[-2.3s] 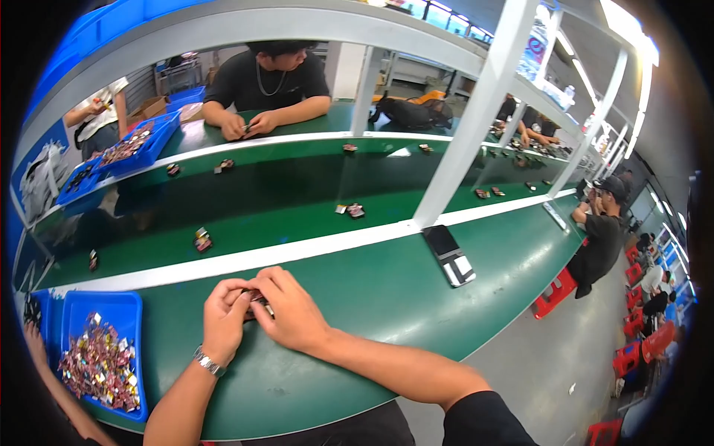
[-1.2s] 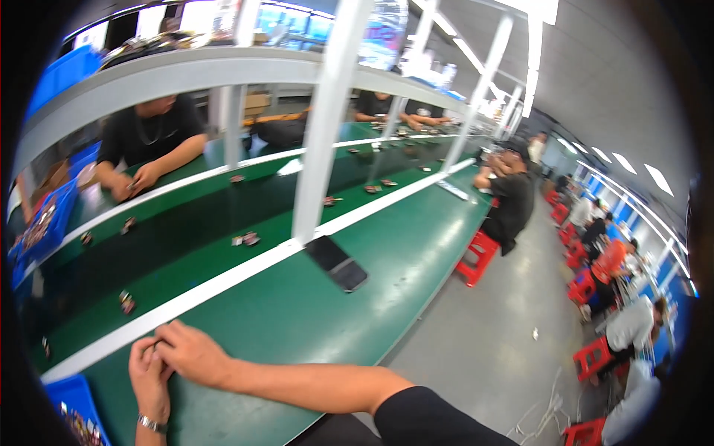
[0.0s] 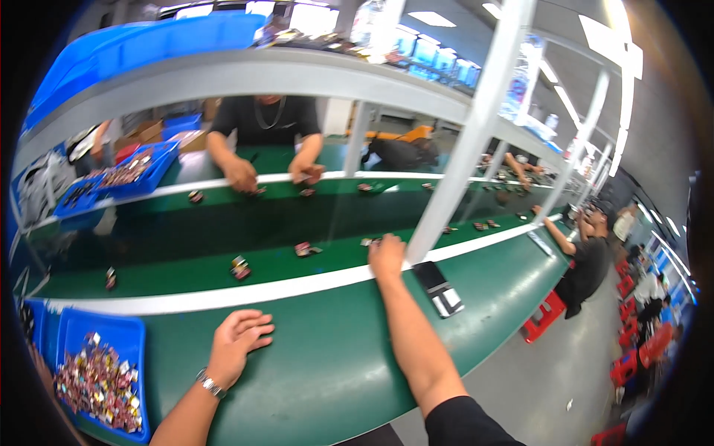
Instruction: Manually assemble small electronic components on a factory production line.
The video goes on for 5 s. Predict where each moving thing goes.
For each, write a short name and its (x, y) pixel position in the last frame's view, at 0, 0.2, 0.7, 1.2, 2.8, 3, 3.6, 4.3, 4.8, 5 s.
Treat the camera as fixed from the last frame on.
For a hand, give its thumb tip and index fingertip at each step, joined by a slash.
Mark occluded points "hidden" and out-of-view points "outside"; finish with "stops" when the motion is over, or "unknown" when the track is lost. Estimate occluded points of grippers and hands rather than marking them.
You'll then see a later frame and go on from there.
small black housing with red circuit board: (374, 242) (368, 250) (262, 338) (263, 334) (260, 331) (263, 332) (281, 325) (268, 326) (256, 332) (260, 331)
left hand: (255, 329)/(258, 315) (255, 326)/(257, 314) (262, 325)/(278, 318) (270, 333)/(277, 316) (260, 334)/(266, 318) (260, 333)/(266, 320) (253, 328)/(254, 317) (262, 324)/(267, 313) stops
right hand: (374, 244)/(384, 242) (360, 255)/(371, 242) (291, 344)/(269, 308) (285, 337)/(280, 330) (273, 339)/(269, 332) (273, 340)/(268, 333) (265, 341)/(255, 328) (276, 332)/(271, 322) stops

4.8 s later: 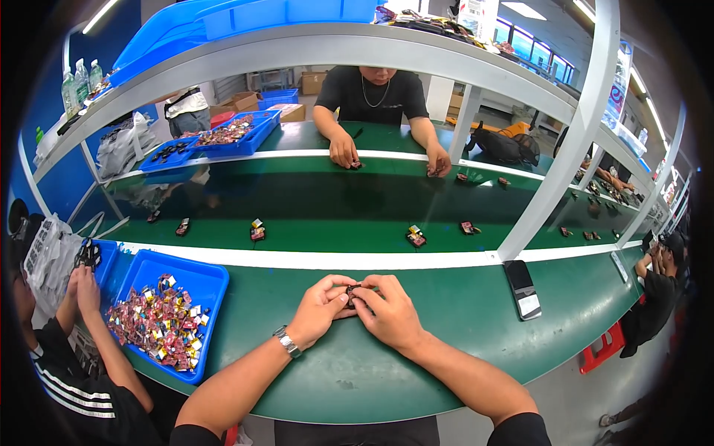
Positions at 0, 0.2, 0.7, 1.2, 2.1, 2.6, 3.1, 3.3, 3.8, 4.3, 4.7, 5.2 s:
small black housing with red circuit board: (351, 295) (355, 295) (340, 284) (376, 229) (469, 232) stops
small black housing with red circuit board: (416, 237) (416, 237) (416, 237) (416, 237) (355, 310) (347, 299) (352, 301) (352, 303) (359, 303) (361, 303) (368, 299) (353, 298)
left hand: (348, 294)/(355, 284) (346, 295)/(353, 285) (337, 287)/(340, 271) (340, 288)/(341, 269) (342, 283)/(359, 288) (343, 288)/(353, 277) (346, 296)/(354, 284) (349, 302)/(356, 286) (347, 301)/(353, 287) (341, 297)/(349, 285) (323, 294)/(323, 282) (337, 295)/(343, 284)
right hand: (358, 301)/(357, 292) (357, 299)/(357, 293) (344, 298)/(341, 277) (371, 234)/(380, 216) (367, 317)/(356, 277) (359, 308)/(354, 293) (361, 310)/(358, 301) (361, 306)/(359, 299) (358, 308)/(357, 302) (352, 307)/(350, 299) (329, 305)/(326, 296) (349, 306)/(342, 295)

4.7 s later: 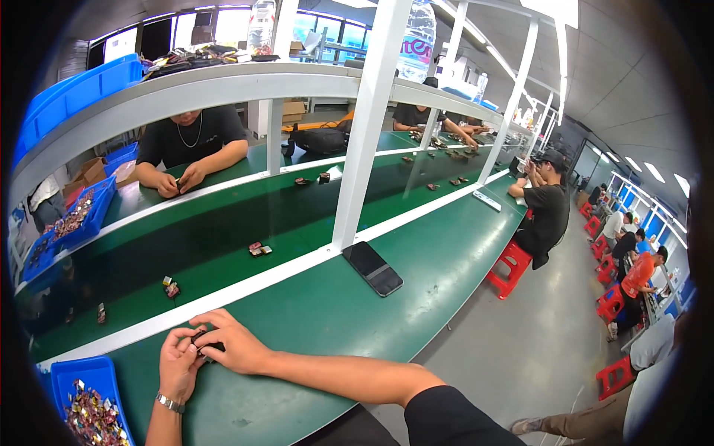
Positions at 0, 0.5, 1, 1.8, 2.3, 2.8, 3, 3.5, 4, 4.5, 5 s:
small black housing with red circuit board: (201, 339) (187, 342) (200, 333) (176, 337) (185, 303) (190, 279) (193, 268) stops
small black housing with red circuit board: (171, 289) (171, 289) (171, 289) (171, 289) (171, 289) (171, 289) (211, 271) (191, 354) (192, 342) (187, 339) (186, 341)
left hand: (198, 343)/(195, 331) (209, 338)/(210, 326) (218, 334)/(219, 320) (211, 336)/(210, 323) (206, 330)/(201, 308) (217, 332)/(217, 313) (211, 331)/(213, 317) (213, 334)/(230, 328) (213, 334)/(217, 320) stops
right hand: (207, 351)/(200, 343) (221, 346)/(209, 337) (233, 338)/(227, 331) (220, 338)/(212, 328) (229, 296)/(223, 280) (221, 274)/(232, 253) (226, 278)/(232, 254) (236, 357)/(213, 326) (223, 337)/(219, 323) (225, 335)/(217, 328) (227, 337)/(223, 333)

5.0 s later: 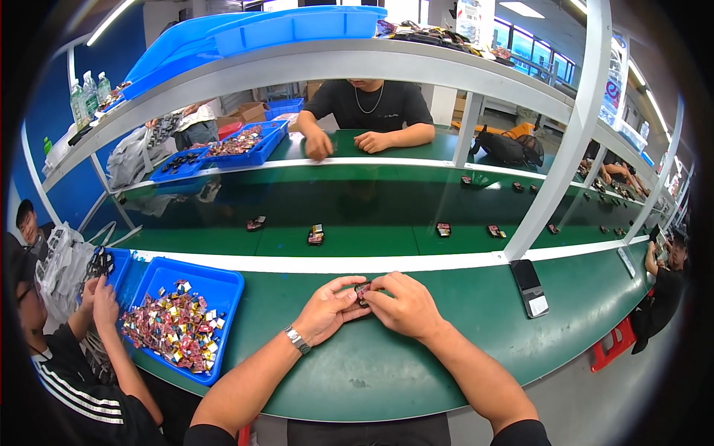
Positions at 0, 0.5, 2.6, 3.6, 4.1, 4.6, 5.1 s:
small black housing with red circuit board: (364, 293) (389, 298) (374, 295) (363, 293) (362, 295) (359, 298) (358, 299)

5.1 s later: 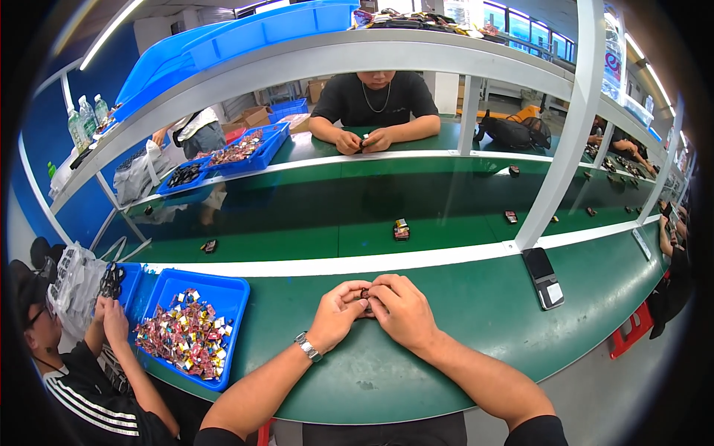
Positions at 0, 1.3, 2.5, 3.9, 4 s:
small black housing with red circuit board: (366, 299) hidden (487, 218) stops
small black housing with red circuit board: (400, 231) (400, 231) (357, 300) (411, 304) (414, 303)
right hand: (373, 300)/(372, 292) (427, 223)/(447, 212) (377, 304)/(370, 287) (364, 311)/(362, 306) (372, 311)/(369, 305)

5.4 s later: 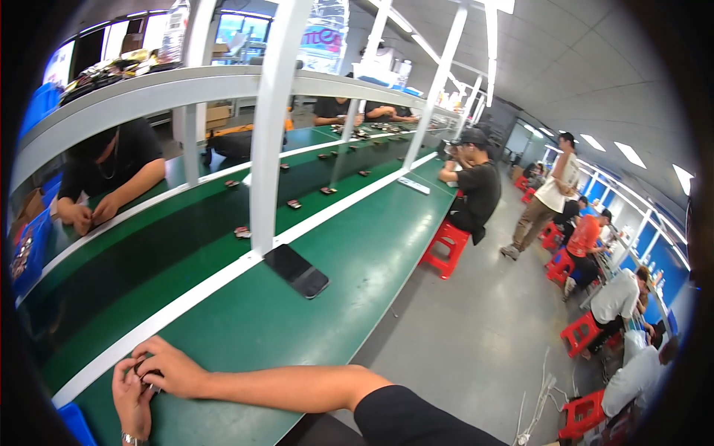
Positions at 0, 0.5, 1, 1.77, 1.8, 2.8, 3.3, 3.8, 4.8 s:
small black housing with red circuit board: (142, 369) (138, 365) (133, 370) (132, 370) (132, 370) (133, 361) (144, 298) (161, 276) (161, 276)
left hand: (137, 375)/(133, 362) (133, 372)/(129, 359) (147, 373)/(148, 357) (150, 365)/(151, 350) (151, 365)/(152, 350) (146, 365)/(142, 352) (131, 362)/(129, 342) (138, 364)/(136, 349) (172, 369)/(168, 362)
right hand: (149, 380)/(145, 377) (148, 382)/(142, 377) (162, 376)/(151, 370) (162, 364)/(155, 359) (162, 363)/(155, 359) (159, 374)/(147, 359) (144, 303)/(143, 296) (146, 307)/(152, 303) (177, 353)/(182, 362)

